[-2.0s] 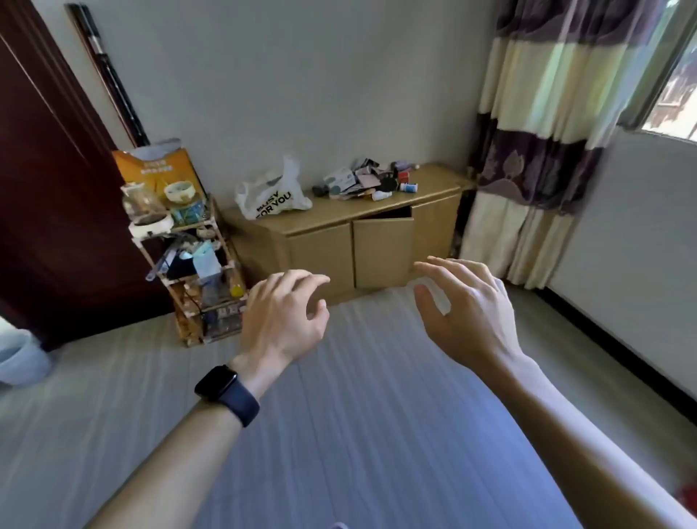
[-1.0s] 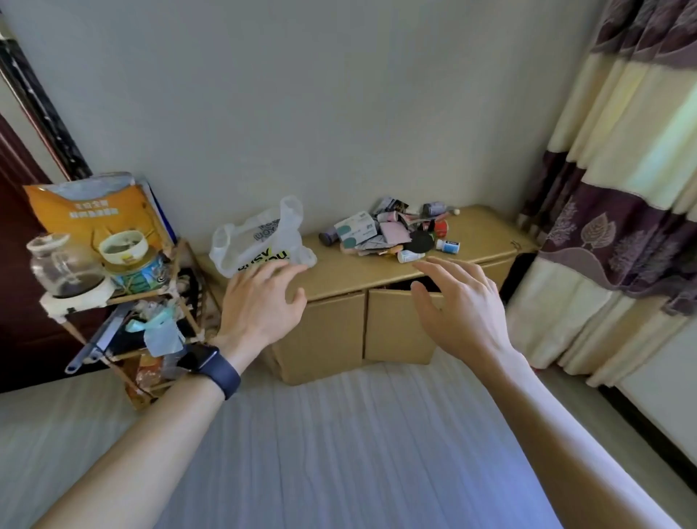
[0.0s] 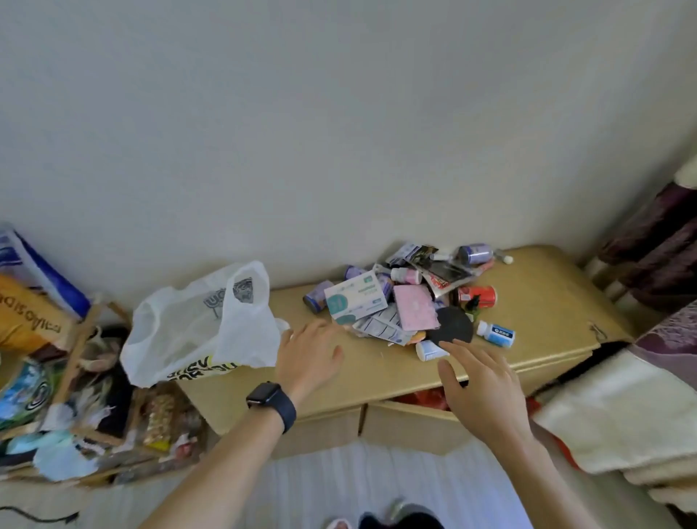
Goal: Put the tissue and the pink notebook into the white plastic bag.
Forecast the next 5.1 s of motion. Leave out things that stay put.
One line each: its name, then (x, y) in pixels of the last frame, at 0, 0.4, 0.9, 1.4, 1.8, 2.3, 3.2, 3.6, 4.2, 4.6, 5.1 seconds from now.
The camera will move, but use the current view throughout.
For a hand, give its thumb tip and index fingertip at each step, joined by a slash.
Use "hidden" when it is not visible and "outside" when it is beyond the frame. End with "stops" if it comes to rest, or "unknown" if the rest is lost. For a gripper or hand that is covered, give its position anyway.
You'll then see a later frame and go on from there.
white plastic bag: (203, 326) (203, 326) (203, 326) (203, 326) (203, 326) (203, 326) (203, 326) (203, 326) (203, 326) (203, 326) (219, 333)
white and teal tissue pack: (355, 298) (355, 298) (363, 296) (359, 292) (361, 278) (336, 297) (163, 304) (225, 319) (245, 355) (246, 345) (246, 345)
pink spiral notebook: (416, 307) (416, 307) (413, 304) (410, 309) (416, 315) (402, 297) (275, 288) (244, 278) (249, 287) (252, 283) (184, 347)
left hand: (338, 344)/(343, 324) (346, 307)/(344, 292) (365, 300)/(345, 272) (361, 299)/(346, 280) (363, 279)/(343, 265) (335, 297)/(308, 280) (155, 306)/(126, 291) (197, 329)/(200, 296) (224, 354)/(229, 321) (163, 340)/(173, 317) (144, 353)/(126, 342)
right hand: (444, 365)/(443, 345) (430, 305)/(431, 296) (403, 313)/(440, 302) (419, 310)/(426, 318) (430, 318)/(431, 322) (416, 300)/(410, 298) (274, 287)/(269, 278) (232, 273)/(233, 268) (236, 278)/(236, 272) (237, 271)/(236, 264) (162, 316)/(177, 314)

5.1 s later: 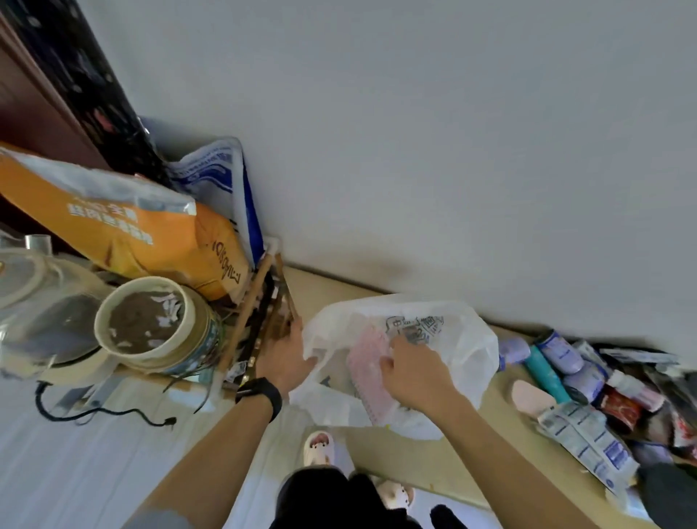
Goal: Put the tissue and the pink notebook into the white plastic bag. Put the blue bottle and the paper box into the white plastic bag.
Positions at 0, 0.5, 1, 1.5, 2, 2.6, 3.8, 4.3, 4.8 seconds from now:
white plastic bag: (397, 360) (409, 359) (418, 353) (424, 348) stops
pink spiral notebook: (370, 373) (396, 333) stops
teal blue bottle: (546, 374) (546, 374) (546, 374) (546, 374) (546, 374) (546, 374) (503, 382) (547, 318) (390, 295)
flattened white and blue paper box: (589, 442) (589, 442) (589, 442) (589, 442) (589, 442) (589, 442) (612, 443) (681, 446) (673, 338)
left hand: (319, 351)/(299, 323) (319, 308)/(323, 311) (355, 286)/(345, 283) (354, 315)/(394, 294) (338, 325)/(371, 280) (487, 346)/(503, 319) (539, 374)/(548, 372) (678, 345)/(638, 323) (497, 311)/(465, 297)
right hand: (386, 352)/(392, 347) (434, 369)/(445, 343) (522, 393)/(522, 366) (433, 387)/(446, 374) (481, 394)/(512, 340) (564, 399)/(580, 382) (613, 470)/(603, 462) (667, 444)/(656, 440) (675, 335)/(677, 339)

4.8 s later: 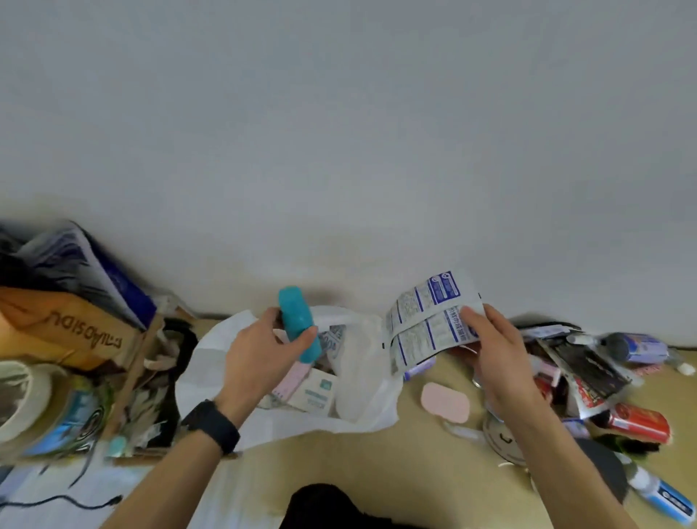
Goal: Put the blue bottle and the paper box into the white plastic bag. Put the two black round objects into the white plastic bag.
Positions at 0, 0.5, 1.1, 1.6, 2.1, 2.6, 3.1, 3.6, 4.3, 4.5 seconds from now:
white plastic bag: (294, 376) (294, 376) (294, 376) (294, 376) (307, 373) (323, 376) (339, 366) (326, 363) stops
teal blue bottle: (298, 324) (317, 362) (331, 406) (319, 405) stops
flattened white and blue paper box: (433, 320) (357, 361) (372, 374) (352, 369) (335, 367) (346, 340) stops
black round coaster with a beige face: (504, 438) (504, 438) (504, 438) (504, 438) (504, 438) (504, 438) (504, 438) (504, 438) (504, 438) (527, 435)
left hand: (314, 325)/(291, 318) (290, 376)/(276, 360) (284, 404)/(293, 389) (246, 399)/(206, 352) (216, 364)/(216, 357) (245, 341)/(249, 353) (259, 344)/(254, 332) (386, 347)/(386, 307) (530, 470)/(525, 436) (541, 452)/(529, 436)
right hand: (462, 314)/(451, 318) (371, 353)/(362, 352) (379, 369)/(370, 373) (355, 369)/(347, 367) (338, 378)/(332, 376) (386, 372)/(422, 374) (412, 344)/(419, 349) (462, 391)/(480, 372) (598, 489)/(642, 500) (604, 496)/(610, 502)

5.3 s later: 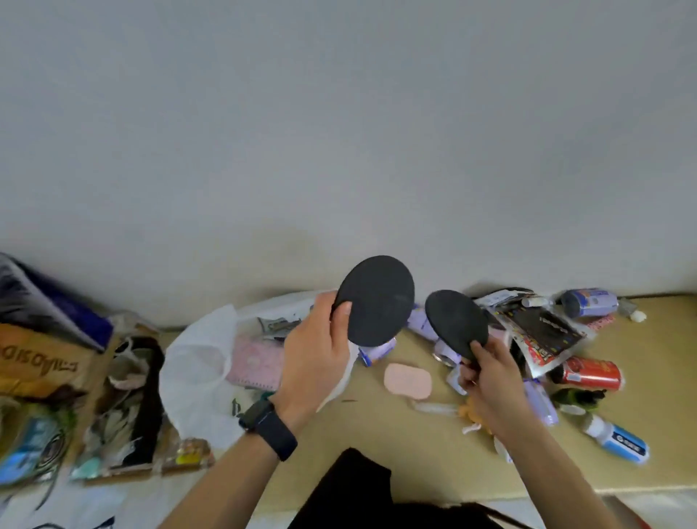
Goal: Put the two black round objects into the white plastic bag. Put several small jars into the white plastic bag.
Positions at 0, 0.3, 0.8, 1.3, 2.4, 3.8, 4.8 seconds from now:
black round coaster: (456, 324) (342, 300) (312, 376) (284, 368) stops
black round coaster with a beige face: (375, 301) (271, 366) (244, 357) stops
small purple can: (377, 350) (377, 350) (377, 350) (377, 350) (371, 346) (284, 336) hidden
small purple can: (448, 351) (448, 351) (448, 351) (448, 351) (451, 338) (394, 350) (269, 343)
left hand: (342, 304)/(343, 304) (244, 349)/(240, 344) (169, 391)/(197, 335) (211, 372)/(212, 321) (400, 356)/(396, 320) (298, 344)/(278, 307) (239, 386)/(233, 380)
right hand: (473, 347)/(473, 345) (361, 314)/(353, 313) (310, 373)/(315, 373) (294, 377)/(307, 353) (438, 332)/(443, 322) (374, 342)/(371, 341) (250, 350)/(269, 335)

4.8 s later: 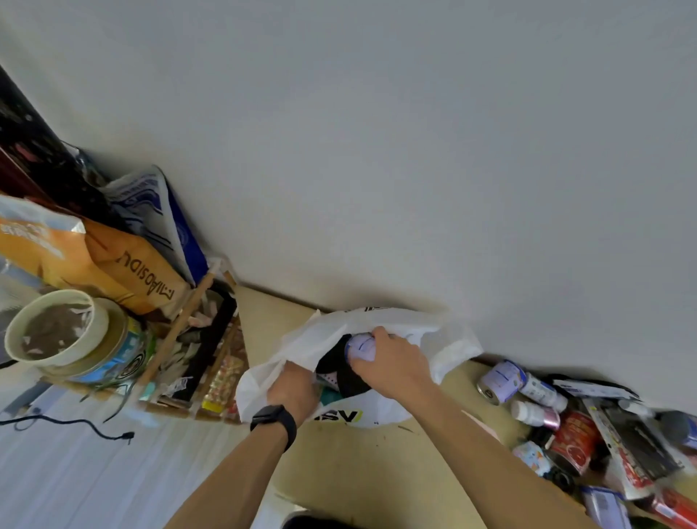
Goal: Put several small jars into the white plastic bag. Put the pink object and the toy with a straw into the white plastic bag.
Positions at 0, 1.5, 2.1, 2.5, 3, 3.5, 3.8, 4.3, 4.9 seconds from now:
small purple can: (363, 348) (333, 318) (344, 316) stops
pink oval case: (474, 437) (474, 437) (474, 437) (474, 437) (474, 437) (477, 439) (462, 433) (389, 437) (298, 355)
orange and pink toy with a straw: (559, 511) (559, 511) (559, 511) (559, 511) (559, 511) (564, 503) (557, 505) (506, 446) (364, 371)
left hand: (316, 378)/(309, 367) (298, 305)/(309, 271) (328, 321)/(341, 295) (467, 391)/(490, 358) (488, 455)/(501, 426) (471, 450)/(480, 420) (477, 457)/(455, 420) (412, 461)/(379, 419) (306, 377)/(276, 347)
right hand: (356, 355)/(371, 344) (343, 330)/(333, 305) (417, 349)/(417, 333) (514, 462)/(522, 447) outside outside/(534, 484) outside/(532, 487) (484, 446)/(495, 448) (356, 329)/(359, 344)

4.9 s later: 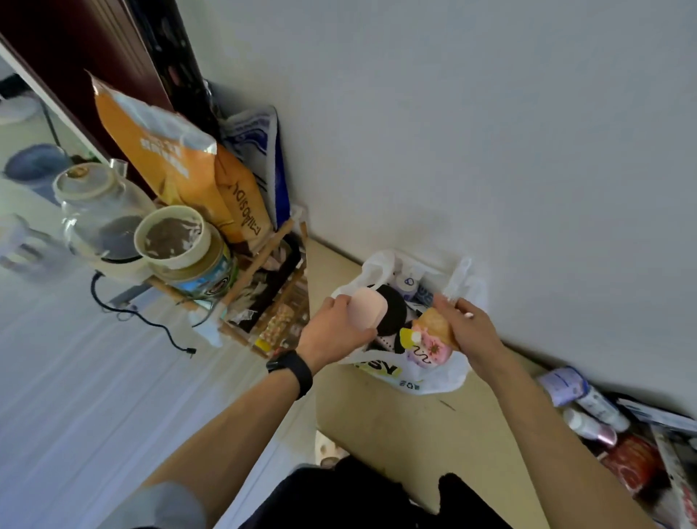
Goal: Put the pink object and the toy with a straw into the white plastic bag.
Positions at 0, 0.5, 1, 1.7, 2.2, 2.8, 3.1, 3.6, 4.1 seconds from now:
pink oval case: (366, 309) (416, 319) stops
orange and pink toy with a straw: (431, 335) (465, 393) (464, 387) (367, 330) (367, 319) stops
left hand: (375, 328)/(347, 296) (408, 332)/(408, 301) (350, 302)/(344, 259) (353, 274)/(357, 280) (374, 258)/(380, 250) (413, 287)/(419, 243) (508, 358)/(538, 329) (560, 454)/(579, 433) (588, 493)/(565, 454)
right hand: (435, 292)/(433, 308) (487, 357)/(474, 365) (487, 345)/(477, 355) (390, 310)/(402, 298) (514, 341)/(511, 318) (493, 355)/(508, 337) (529, 416)/(551, 401) outside outside

